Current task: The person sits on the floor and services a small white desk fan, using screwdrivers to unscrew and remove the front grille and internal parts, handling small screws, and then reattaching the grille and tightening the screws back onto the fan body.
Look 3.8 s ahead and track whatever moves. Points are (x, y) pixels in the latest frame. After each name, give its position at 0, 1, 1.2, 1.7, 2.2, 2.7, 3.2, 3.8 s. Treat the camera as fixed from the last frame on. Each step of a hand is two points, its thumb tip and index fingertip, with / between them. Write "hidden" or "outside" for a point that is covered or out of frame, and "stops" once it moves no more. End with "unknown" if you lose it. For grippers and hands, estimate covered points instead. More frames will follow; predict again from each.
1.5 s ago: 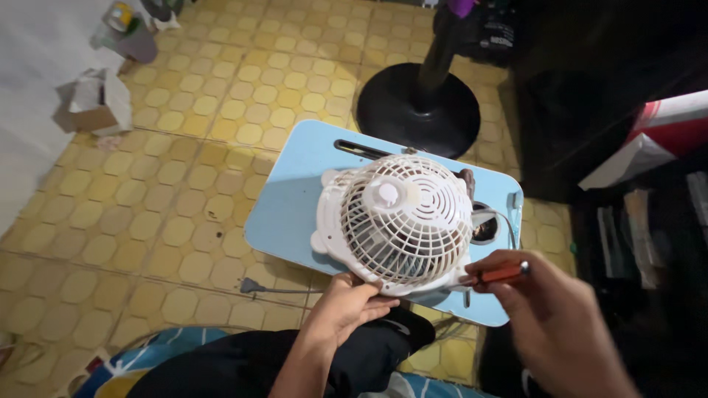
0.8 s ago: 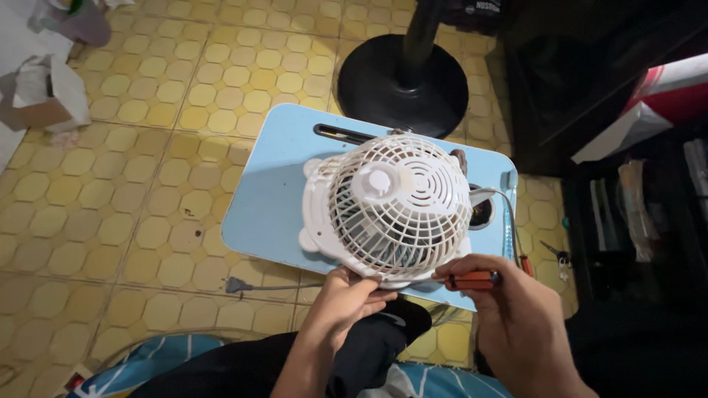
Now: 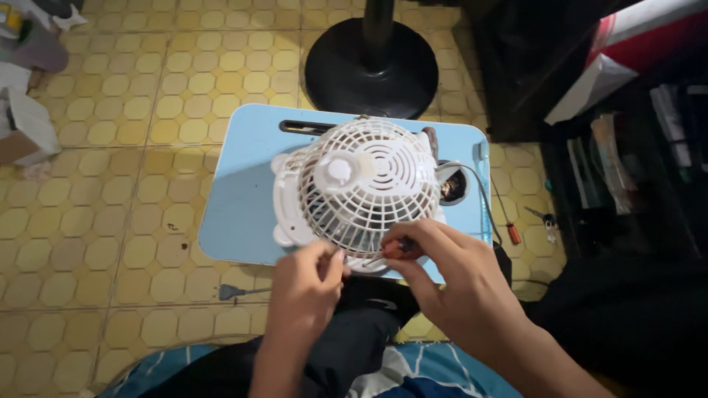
screwdriver with orange and black handle: (396, 250) (376, 274) hidden hidden hidden hidden hidden hidden
left hand: (346, 258)/(342, 262) (364, 277)/(370, 261) (369, 277)/(374, 266) (362, 278)/(365, 267) (354, 280)/(375, 267) (358, 278)/(367, 265) (372, 277)/(371, 265) (361, 277)/(372, 263)
right hand: (393, 266)/(394, 241) (372, 301)/(377, 264) (396, 308)/(377, 287) (398, 322)/(367, 294) (396, 316)/(374, 290) (354, 295)/(393, 283) (362, 300)/(389, 280) (370, 285)/(406, 284)

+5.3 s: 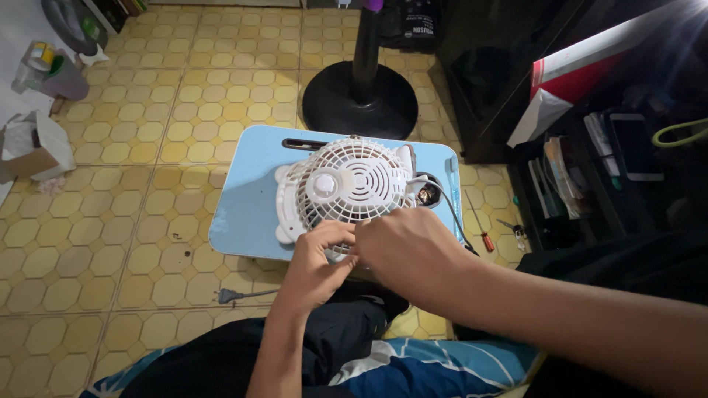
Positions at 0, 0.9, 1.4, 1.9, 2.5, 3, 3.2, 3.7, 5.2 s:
small white desk fan: (347, 192) (348, 191) (355, 191) (340, 196) (307, 191) (294, 205) (288, 202) (289, 194) (301, 187)
screwdriver with orange and black handle: hidden hidden (448, 115) (417, 183) (391, 178) (367, 186) hidden hidden (387, 152)
left hand: (361, 252)/(359, 246) (352, 252)/(362, 244) (379, 235)/(351, 190) (352, 222)/(310, 189) (290, 213)/(269, 176) (285, 234)/(241, 202) (289, 233)/(233, 203) (296, 223)/(239, 195) (321, 231)/(293, 175)
right hand: (375, 260)/(375, 250) (349, 250)/(375, 242) (438, 106)/(443, 119) (415, 195)/(406, 168) (402, 188)/(390, 180) (370, 192)/(359, 178) (368, 180)/(356, 168) (338, 173)/(336, 174) (369, 159)/(365, 152)

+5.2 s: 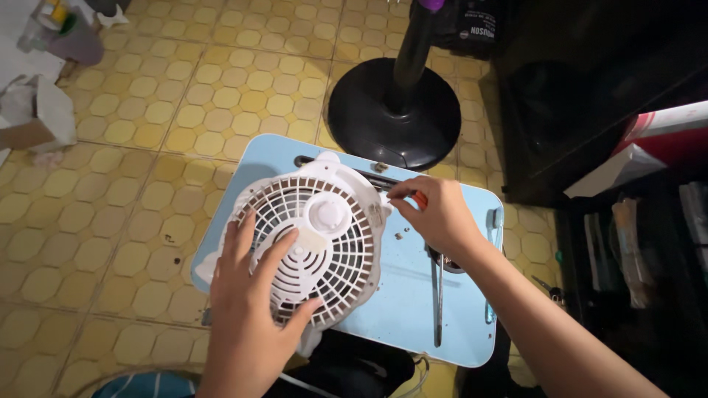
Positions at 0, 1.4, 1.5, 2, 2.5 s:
screwdriver with orange and black handle: (418, 200) (403, 217) (403, 219) (424, 181) (439, 195)
left hand: (317, 304)/(292, 233) (360, 268)/(334, 214) (380, 247)/(362, 198) (396, 245)/(390, 216) (391, 237)/(395, 227)
right hand: (394, 205)/(391, 194) (384, 230)/(387, 198) (387, 234)/(389, 200) (410, 187)/(402, 185) (438, 199)/(431, 189)

